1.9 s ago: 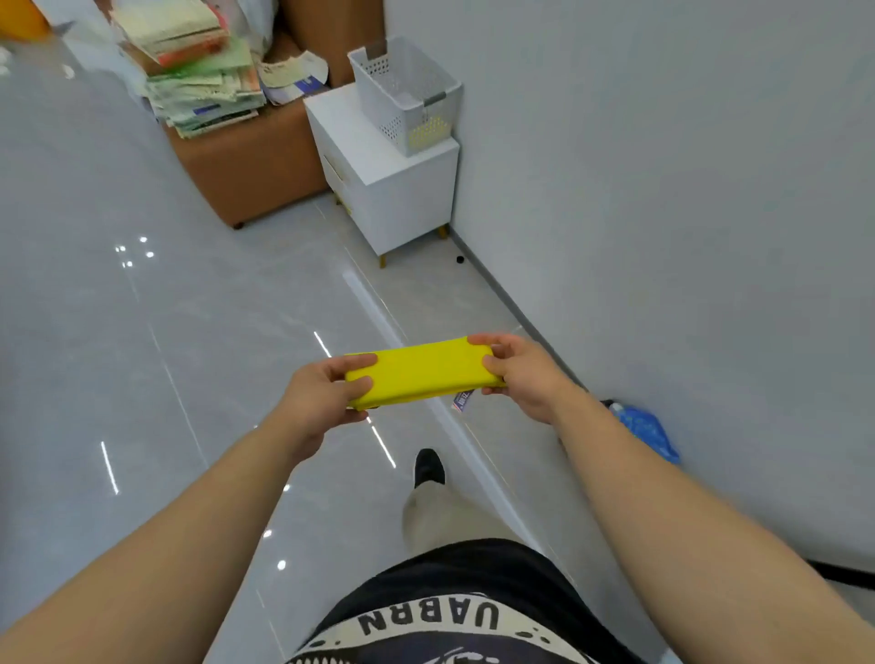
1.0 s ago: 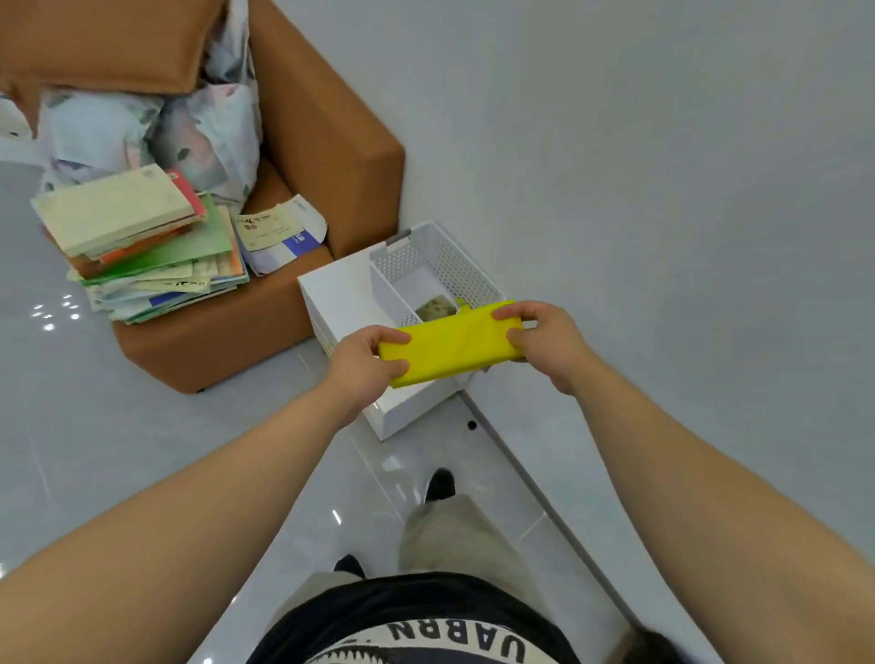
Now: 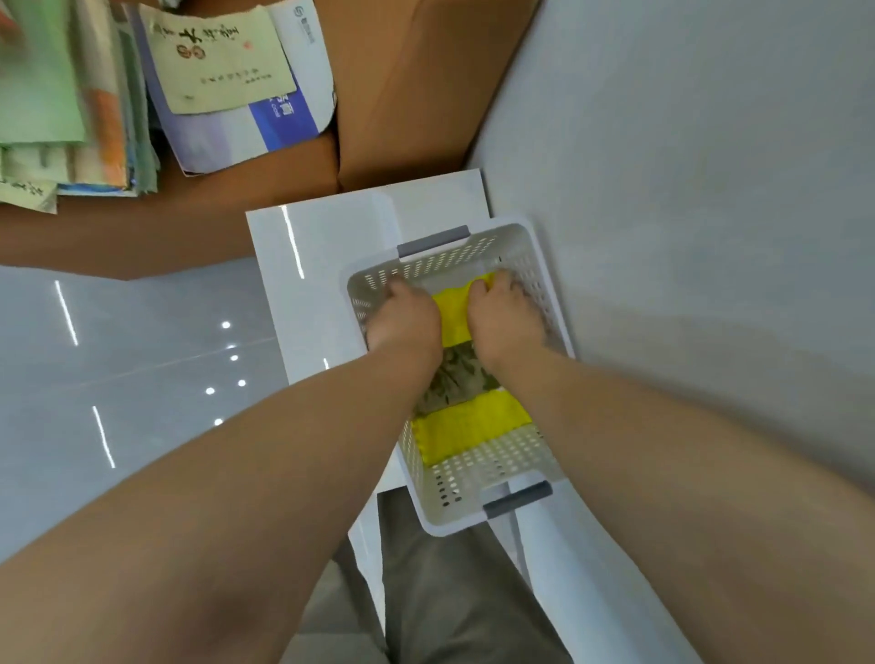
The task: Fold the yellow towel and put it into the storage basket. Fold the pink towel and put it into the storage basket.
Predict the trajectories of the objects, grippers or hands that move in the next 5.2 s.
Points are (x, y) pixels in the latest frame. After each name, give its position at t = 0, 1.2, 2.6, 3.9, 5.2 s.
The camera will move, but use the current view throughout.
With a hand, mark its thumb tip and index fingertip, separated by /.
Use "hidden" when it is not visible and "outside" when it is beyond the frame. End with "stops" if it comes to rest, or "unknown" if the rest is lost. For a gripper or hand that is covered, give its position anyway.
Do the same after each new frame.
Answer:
folded yellow towel: (455, 312) (430, 300) hidden hidden hidden
left hand: (401, 333)/(397, 296) (411, 346)/(403, 343) outside outside outside
right hand: (497, 312)/(489, 290) (478, 295)/(483, 264) outside outside outside

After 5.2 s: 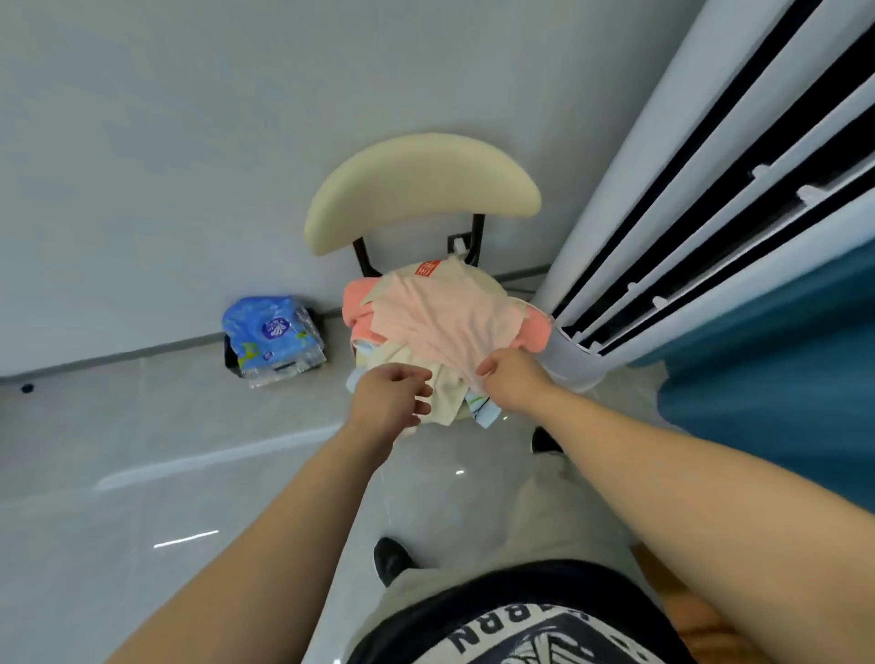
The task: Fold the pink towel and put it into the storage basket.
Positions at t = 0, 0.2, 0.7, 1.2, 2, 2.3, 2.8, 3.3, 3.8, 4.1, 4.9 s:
light pink towel: (448, 316) (448, 316) (450, 322) (454, 328) (448, 323) (448, 320) (449, 329) (446, 329) (450, 334) (448, 338) (440, 340)
left hand: (417, 381)/(428, 379) (426, 383)/(438, 378) (469, 384)/(476, 376) (500, 428)/(501, 420) (497, 407)/(500, 388) (496, 398)/(492, 384) (505, 388)/(481, 372) (465, 382)/(467, 382) (455, 378)/(458, 385) (464, 387)/(462, 390) (429, 395)/(433, 387)
right hand: (492, 377)/(481, 370) (505, 358)/(490, 356) (508, 348)/(488, 339) (509, 377)/(508, 365) (515, 363)/(499, 356) (508, 357)/(499, 339) (510, 346)/(503, 342) (499, 350)/(514, 370) (500, 347)/(493, 354) (496, 350)/(499, 356) (504, 350)/(502, 354)

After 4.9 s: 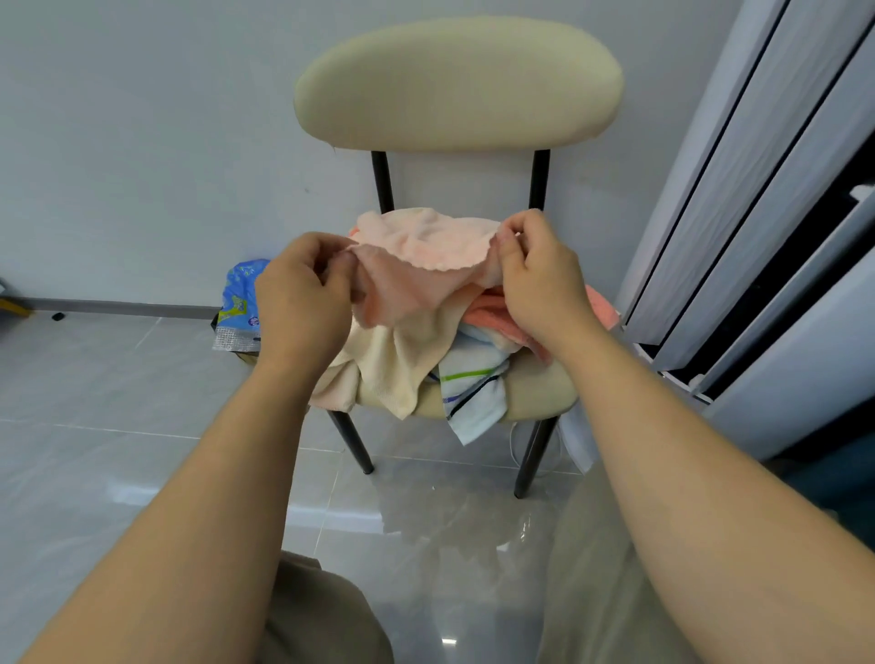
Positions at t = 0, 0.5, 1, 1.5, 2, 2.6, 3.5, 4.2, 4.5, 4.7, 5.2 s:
light pink towel: (424, 260) (228, 287) outside outside (90, 410) (156, 365) (163, 418) (150, 429) (148, 433) (149, 429) (125, 431)
left hand: (340, 255)/(354, 248) (52, 296)/(59, 277) outside outside outside (152, 351)/(154, 372) (76, 405)/(85, 405) (66, 419)/(69, 406) (67, 418)/(63, 396) (66, 416)/(66, 405) (29, 398)/(37, 390)
right hand: (505, 229)/(500, 238) (318, 311)/(333, 309) outside outside (104, 317)/(94, 311) (170, 319)/(127, 308) (200, 318)/(211, 320) (203, 343)/(201, 356) (207, 342)/(191, 353) (217, 341)/(195, 350) (163, 384)/(164, 370)

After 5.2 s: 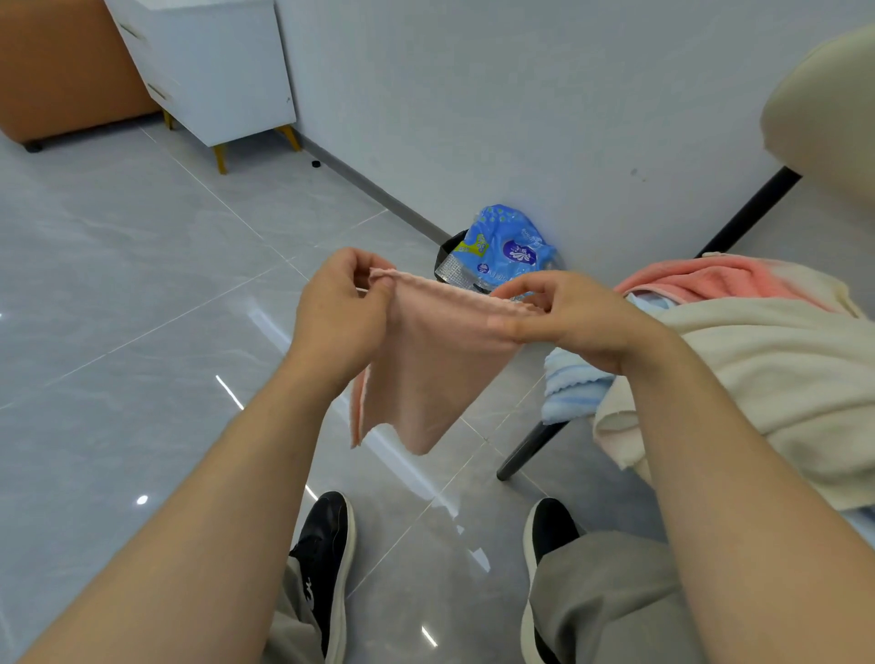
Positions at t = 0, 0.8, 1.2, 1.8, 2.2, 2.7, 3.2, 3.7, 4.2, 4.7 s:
light pink towel: (431, 353) (464, 370) (486, 339) (505, 307) (495, 303) (511, 308) (513, 305) (509, 304) (490, 296) (467, 291)
left hand: (381, 270)/(389, 266) (482, 296)/(452, 278) (481, 321)/(461, 288) (450, 308)/(470, 279) (412, 320)/(427, 315) (445, 306)/(476, 302) (464, 334)/(454, 327) (436, 324)/(413, 340) (363, 292)/(344, 320) (319, 249)/(324, 236)
right hand: (490, 330)/(489, 311) (467, 297)/(464, 294) (502, 256)/(503, 263) (598, 192)/(596, 195) (623, 195)/(618, 199) (649, 201)/(645, 204) (648, 206)/(641, 209) (649, 215)/(646, 216) (659, 221)/(651, 224) (639, 231)/(634, 233)

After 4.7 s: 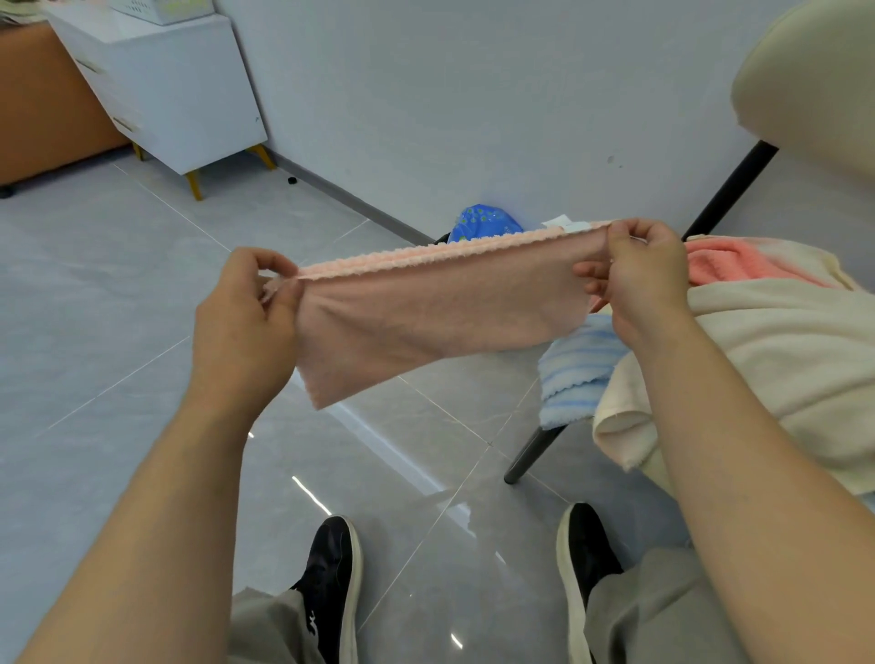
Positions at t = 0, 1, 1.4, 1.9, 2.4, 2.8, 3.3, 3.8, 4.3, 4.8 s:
light pink towel: (448, 304) (446, 318) (429, 317) (397, 361) (396, 355) (391, 345) (421, 352) (409, 402) (412, 395) (410, 395)
left hand: (289, 279)/(293, 264) (318, 316)/(318, 315) (277, 311)/(283, 288) (247, 325)/(252, 314) (249, 324)/(248, 317) (233, 316)/(235, 312) (298, 340)/(279, 321) (387, 333)/(406, 326) (411, 313)/(396, 297) (431, 338)/(409, 291)
right hand: (619, 224)/(614, 226) (620, 235)/(615, 237) (585, 244)/(578, 234) (525, 313)/(530, 303) (517, 310)/(526, 292) (531, 301)/(534, 282) (524, 304)/(517, 295) (444, 367)/(410, 343) (415, 330)/(431, 329) (423, 335)/(434, 330)

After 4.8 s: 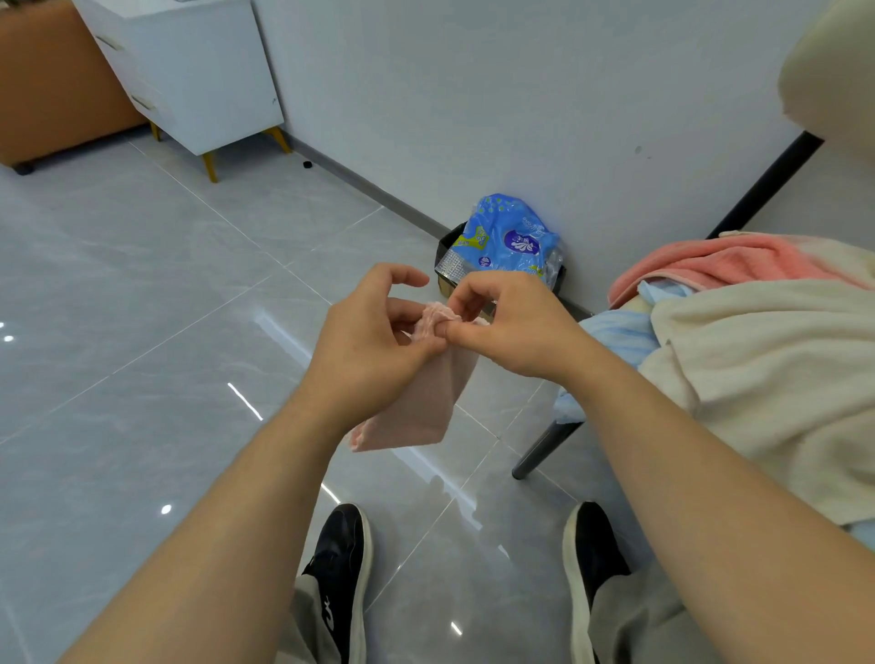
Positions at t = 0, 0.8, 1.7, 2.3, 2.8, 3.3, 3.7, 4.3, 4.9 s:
light pink towel: (424, 387) (394, 356) (421, 378) (430, 383) (428, 373) (439, 327) (452, 369) (416, 340) (424, 339)
left hand: (448, 330)/(427, 280) (308, 305)/(333, 270) (373, 324)/(384, 319) (388, 333)/(396, 330) (380, 327)/(376, 325) (381, 296)/(373, 302) (435, 394)/(431, 361) (379, 279)/(364, 300) (363, 274)/(370, 294)
right hand: (440, 326)/(451, 322) (442, 346)/(449, 327) (466, 346)/(490, 372) (485, 341)/(486, 358) (475, 350)/(528, 351) (488, 275)/(479, 270) (448, 295)/(443, 292) (468, 316)/(497, 330) (470, 307)/(482, 282)

